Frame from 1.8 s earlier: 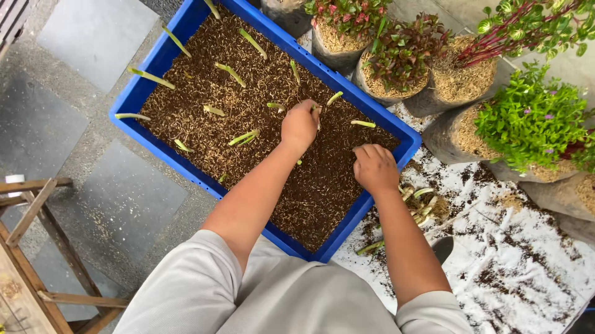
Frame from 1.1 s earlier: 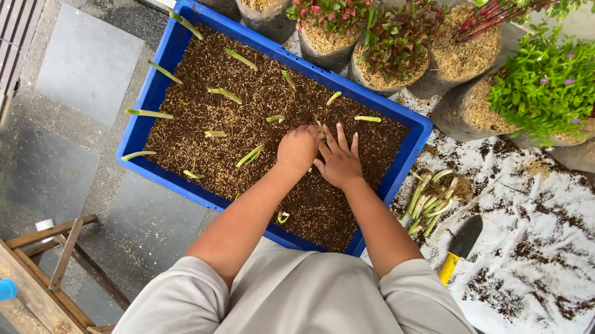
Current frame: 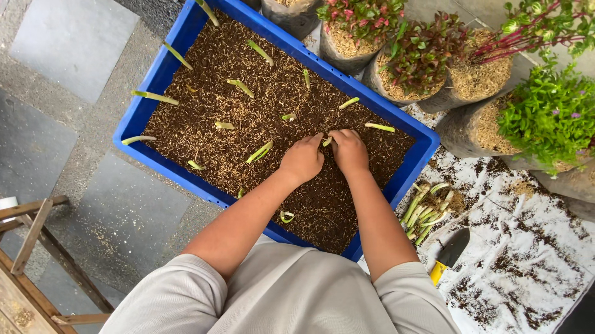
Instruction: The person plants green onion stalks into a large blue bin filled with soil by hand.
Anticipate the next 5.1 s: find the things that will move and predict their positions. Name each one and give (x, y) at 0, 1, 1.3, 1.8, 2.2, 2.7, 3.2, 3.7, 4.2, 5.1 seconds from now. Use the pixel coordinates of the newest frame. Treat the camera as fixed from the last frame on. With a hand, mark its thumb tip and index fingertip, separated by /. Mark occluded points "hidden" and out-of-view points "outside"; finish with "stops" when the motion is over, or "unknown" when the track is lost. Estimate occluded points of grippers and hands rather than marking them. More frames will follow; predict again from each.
left hand: (318, 151)/(320, 135) (311, 160)/(315, 150) (310, 163)/(314, 151) (310, 163)/(315, 151) (312, 157)/(318, 145) (312, 159)/(317, 145) (314, 160)/(318, 144) (314, 166)/(318, 145) (314, 166)/(318, 147) (322, 157)/(326, 142)

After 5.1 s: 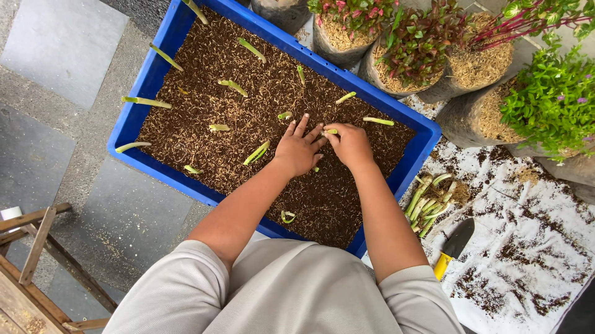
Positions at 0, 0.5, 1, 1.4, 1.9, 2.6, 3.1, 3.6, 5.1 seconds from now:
left hand: (321, 155)/(324, 139) (320, 154)/(324, 140) (309, 155)/(320, 138) (322, 157)/(317, 133) (318, 154)/(318, 134) (313, 148)/(322, 125) (309, 157)/(317, 134) (309, 147)/(322, 127) (310, 159)/(316, 139)
right hand: (328, 134)/(325, 126) (329, 166)/(333, 146) (344, 154)/(339, 130) (339, 156)/(331, 129) (337, 173)/(325, 145) (340, 169)/(330, 139) (343, 150)/(324, 122) (346, 161)/(332, 131) (337, 162)/(321, 136)

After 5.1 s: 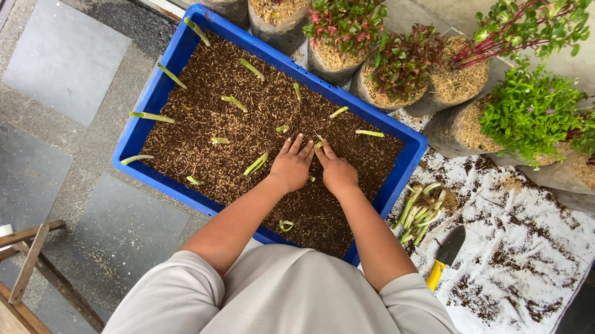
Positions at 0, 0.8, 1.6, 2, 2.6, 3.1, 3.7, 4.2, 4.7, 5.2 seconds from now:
left hand: (307, 170)/(311, 151) (298, 170)/(310, 154) (298, 174)/(309, 159) (302, 167)/(312, 149) (303, 175)/(313, 158) (298, 190)/(309, 171) (286, 205)/(295, 185) (335, 233)/(345, 213) (351, 238)/(349, 220) (345, 238)/(345, 225)
right hand: (332, 172)/(316, 148) (334, 182)/(316, 157) (327, 167)/(328, 150) (331, 167)/(335, 148) (332, 173)/(354, 158) (318, 179)/(334, 160) (321, 190)/(327, 171) (343, 203)/(337, 193) (390, 238)/(386, 229) (419, 231)/(424, 226)

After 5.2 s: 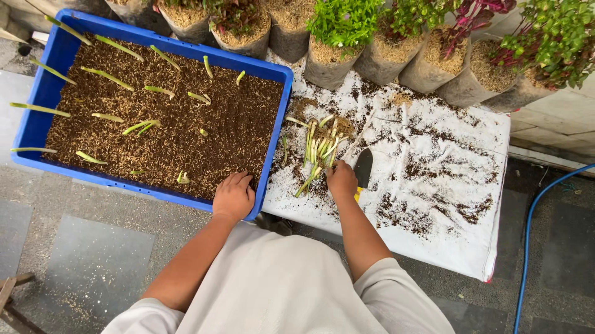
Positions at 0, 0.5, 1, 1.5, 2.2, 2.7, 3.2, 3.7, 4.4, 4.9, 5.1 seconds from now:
long green onion stalk with roots: (333, 156) (339, 151) (352, 135) (279, 133) (255, 146) (249, 126) (204, 133) (234, 152) (242, 151) (250, 146) (249, 143)
left hand: (249, 186)/(251, 176) (250, 187)/(253, 179) (251, 185)/(253, 176) (252, 181)/(242, 160) (249, 176)/(248, 171) (227, 161)/(237, 155) (212, 131)/(219, 127) (238, 153)/(236, 148) (246, 142)/(255, 146) (255, 141)/(264, 149) (254, 137)/(262, 148)
right hand: (331, 168)/(336, 163) (336, 166)/(342, 160) (364, 138)/(368, 131) (296, 129)/(294, 125) (252, 155)/(251, 154) (253, 138)/(248, 140) (249, 152)/(249, 147) (259, 135)/(258, 140) (265, 139)/(256, 123) (265, 140)/(259, 137) (261, 140)/(257, 137)

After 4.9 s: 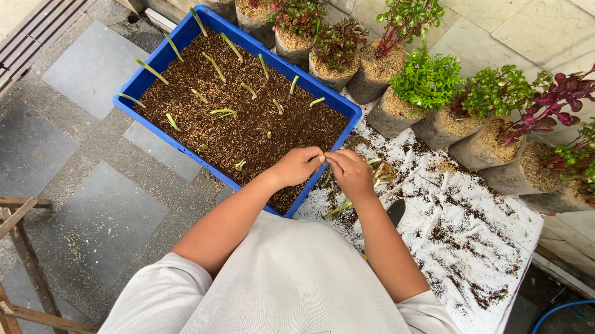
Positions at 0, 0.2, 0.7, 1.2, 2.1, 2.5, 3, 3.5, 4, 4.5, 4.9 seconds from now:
long green onion stalk with roots: (318, 159) (318, 156) (295, 162) (320, 154) (325, 171) (324, 169) (324, 156) (329, 140) (319, 123) (318, 125) (316, 130)
left hand: (320, 157)/(323, 166) (320, 153)/(322, 164) (323, 152)/(324, 164) (319, 152)/(322, 162) (329, 167)/(329, 178) (323, 165)/(328, 168) (307, 157)/(313, 152) (300, 151)/(300, 145) (303, 150)/(301, 131) stops
right hand: (329, 158)/(325, 155) (327, 158)/(324, 154) (330, 161)/(330, 158) (360, 152)/(361, 138) (346, 163)/(341, 164) (352, 171)/(356, 177) (325, 163)/(316, 162) (312, 146)/(310, 142) (308, 122)/(307, 119) stops

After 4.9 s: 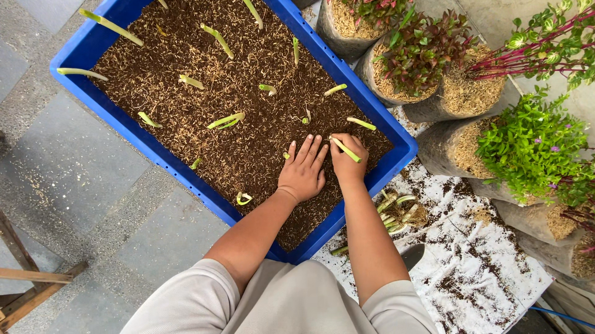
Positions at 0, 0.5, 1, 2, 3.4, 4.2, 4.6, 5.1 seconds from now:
long green onion stalk with roots: (346, 149) (343, 150) (342, 152) (340, 153) (331, 147) stops
right hand: (335, 139)/(334, 135) (332, 139)/(332, 134) (331, 141)/(331, 137) (331, 143)/(331, 139) (329, 142)/(332, 138) (345, 150)/(348, 135) (336, 171)/(338, 144) (348, 161)/(336, 135)

